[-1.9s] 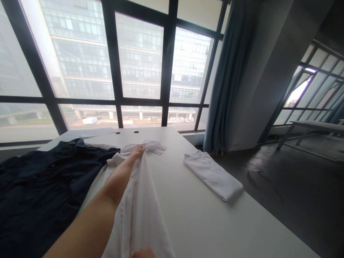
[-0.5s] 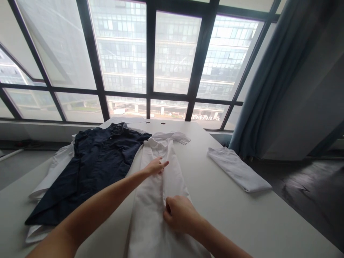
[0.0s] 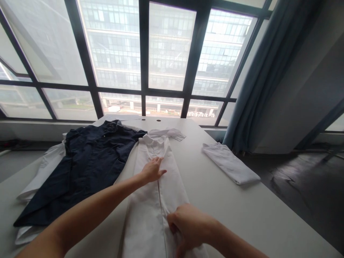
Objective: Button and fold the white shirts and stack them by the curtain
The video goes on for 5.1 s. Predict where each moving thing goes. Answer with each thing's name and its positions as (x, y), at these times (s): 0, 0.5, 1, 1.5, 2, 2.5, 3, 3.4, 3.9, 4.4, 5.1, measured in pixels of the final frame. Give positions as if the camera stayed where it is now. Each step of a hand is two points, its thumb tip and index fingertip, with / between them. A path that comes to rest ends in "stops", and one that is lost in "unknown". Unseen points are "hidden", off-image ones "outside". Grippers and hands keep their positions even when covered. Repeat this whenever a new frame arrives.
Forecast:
white shirt: (157, 190) (157, 201) (157, 194) (155, 200) (155, 180) (154, 173) (155, 174) (154, 176) (154, 180) stops
left hand: (165, 171)/(164, 159) outside/(165, 252) (120, 223)/(141, 209) (132, 217)/(140, 218) (138, 172)/(136, 179) (139, 147)/(137, 151) (138, 161)/(130, 159) (129, 199)/(134, 185) (134, 204)/(135, 199) (133, 212)/(136, 197) (132, 211)/(137, 197)
right hand: outside/(174, 233) (167, 199)/(165, 183) (188, 192)/(177, 179) (182, 214)/(177, 212) (171, 175)/(173, 178) (168, 155)/(168, 156) (171, 162)/(175, 160) (180, 190)/(184, 186) (177, 202)/(174, 181) (181, 214)/(173, 178) (181, 204)/(171, 178)

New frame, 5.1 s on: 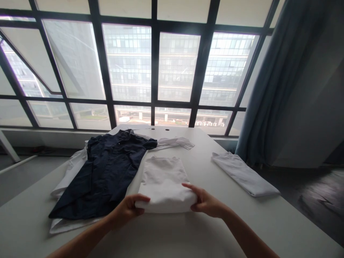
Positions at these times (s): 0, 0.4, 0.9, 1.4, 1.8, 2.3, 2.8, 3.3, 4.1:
white shirt: (166, 185) (166, 187) (167, 189) (166, 185) (167, 189) (167, 190) (161, 194) (167, 194) (166, 192)
left hand: (146, 213)/(150, 201) (148, 210)/(148, 206) (149, 209)/(145, 210) (166, 210)/(170, 204) (159, 217)/(161, 198) (158, 171)/(154, 164) (159, 169)/(157, 162) (165, 237)/(175, 208) (166, 230)/(175, 206)
right hand: (192, 210)/(181, 184) (192, 211)/(185, 190) (191, 214)/(188, 193) (174, 199)/(171, 184) (178, 206)/(177, 188) (174, 168)/(176, 161) (161, 181)/(162, 170) (162, 184)/(158, 174) (179, 187)/(176, 176)

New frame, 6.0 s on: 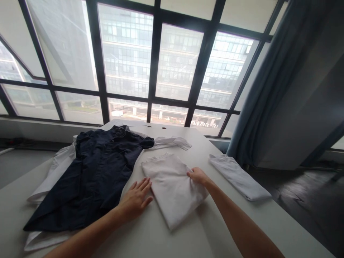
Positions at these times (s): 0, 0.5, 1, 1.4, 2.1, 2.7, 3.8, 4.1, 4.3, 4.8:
white shirt: (173, 186) (220, 165) (236, 177) (232, 178) stops
navy short-sleeved shirt: (96, 173) (96, 173) (96, 173) (96, 173) (96, 173) (96, 173) (119, 185) (132, 186) (157, 185) (158, 198)
left hand: (152, 197)/(153, 183) (152, 198)/(152, 185) (152, 198)/(153, 185) (151, 198)/(153, 186) (152, 198)/(152, 185) (139, 184)/(139, 176) (150, 213)/(141, 219) (167, 196)/(167, 196) (171, 192)/(174, 192) (138, 202)/(142, 185)
right hand: (188, 173)/(190, 175) (231, 146)/(228, 147) (232, 174)/(233, 174) (224, 174)/(228, 174) unknown

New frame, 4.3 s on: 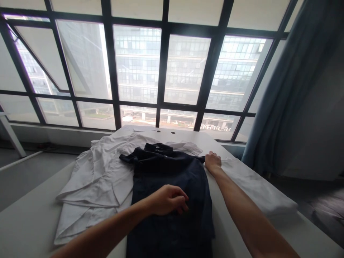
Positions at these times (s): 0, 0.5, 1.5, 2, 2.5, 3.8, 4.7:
navy short-sleeved shirt: (168, 190) (169, 203) (169, 201) (167, 190) (167, 192) (168, 202) (166, 208)
left hand: (184, 198)/(187, 198) (151, 207)/(154, 190) (149, 182)/(148, 185) (131, 160)/(130, 160) (128, 160)/(125, 160) (156, 166)/(159, 166) (160, 177)/(160, 178)
right hand: (205, 157)/(204, 158) (181, 179)/(181, 172) (196, 170)/(195, 171) (201, 164)/(200, 161) (206, 163)/(206, 162) (169, 163)/(168, 159) (174, 157)/(176, 161)

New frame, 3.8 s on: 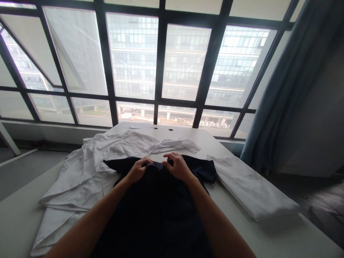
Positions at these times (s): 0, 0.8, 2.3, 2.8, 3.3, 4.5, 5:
navy short-sleeved shirt: (160, 206) (158, 213) (159, 208) (159, 207) (160, 205) (160, 209) (160, 209)
left hand: (150, 166)/(153, 166) (153, 179)/(153, 179) (139, 172)/(151, 170) (142, 166)/(149, 167) (158, 169)/(160, 170) (160, 177)/(161, 177) (160, 178)/(161, 177)
right hand: (164, 163)/(163, 158) (169, 156)/(171, 161) (179, 165)/(174, 160) (174, 167)/(171, 167) (165, 173)/(162, 172) (166, 177)/(162, 175) (164, 178)/(159, 175)

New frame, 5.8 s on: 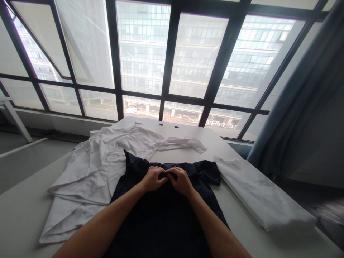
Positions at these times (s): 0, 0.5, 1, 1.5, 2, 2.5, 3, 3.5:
navy short-sleeved shirt: (164, 208) (165, 207) (164, 208) (164, 208) (165, 211) (165, 213) stops
right hand: (169, 174)/(165, 173) (170, 173)/(167, 173) (169, 173)/(167, 174) (169, 173)/(168, 174) (170, 176)/(167, 174) (170, 175)/(167, 174) (170, 176)/(167, 177) (169, 178)/(168, 179)

